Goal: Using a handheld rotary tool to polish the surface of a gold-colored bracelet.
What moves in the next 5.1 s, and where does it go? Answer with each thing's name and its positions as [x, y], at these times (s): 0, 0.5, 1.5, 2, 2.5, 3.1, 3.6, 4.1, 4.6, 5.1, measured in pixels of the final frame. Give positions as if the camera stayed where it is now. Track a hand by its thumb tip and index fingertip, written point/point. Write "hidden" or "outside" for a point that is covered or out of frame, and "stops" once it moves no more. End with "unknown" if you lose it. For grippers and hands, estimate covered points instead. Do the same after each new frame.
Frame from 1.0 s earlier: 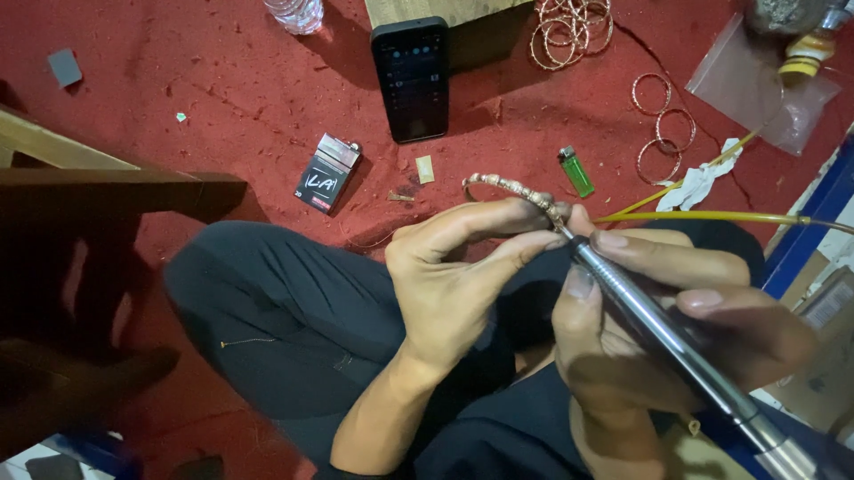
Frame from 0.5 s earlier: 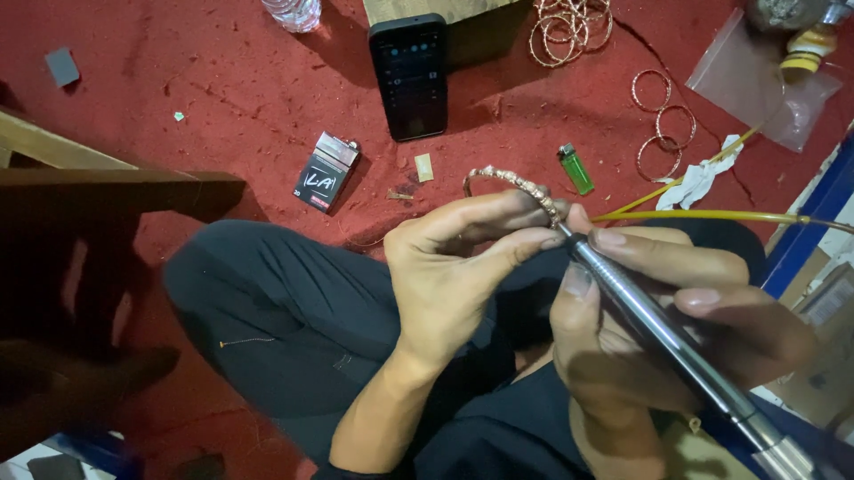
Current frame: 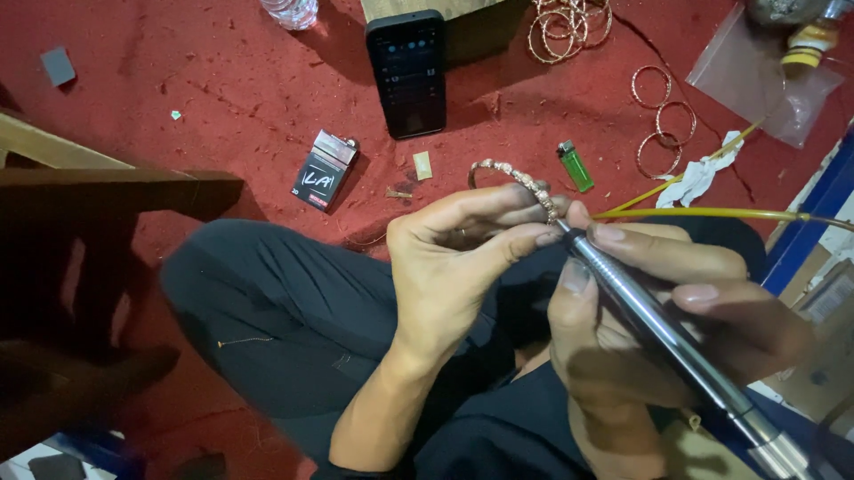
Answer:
gold-colored bracelet: [516, 181] [529, 173] [547, 163] [543, 157] [538, 158] [538, 161] [535, 165] [534, 169] [524, 170] [531, 166]
silver rotary tool handpiece: [681, 347] [681, 341] [680, 338] [677, 336] [677, 338] [680, 335] [669, 332] stops
left hand: [547, 242]/[532, 199] [546, 233]/[534, 187] [541, 224]/[532, 192] [545, 223]/[538, 203] [548, 220]/[542, 202] [547, 222]/[534, 189] [549, 229]/[531, 189] stops
right hand: [581, 243]/[693, 293] [586, 243]/[698, 289] [578, 245]/[693, 288] [582, 249]/[695, 281] [581, 247]/[692, 283] [580, 243]/[695, 279] [574, 245]/[679, 282] [573, 244]/[675, 285] [563, 241]/[667, 284] [572, 241]/[679, 276]

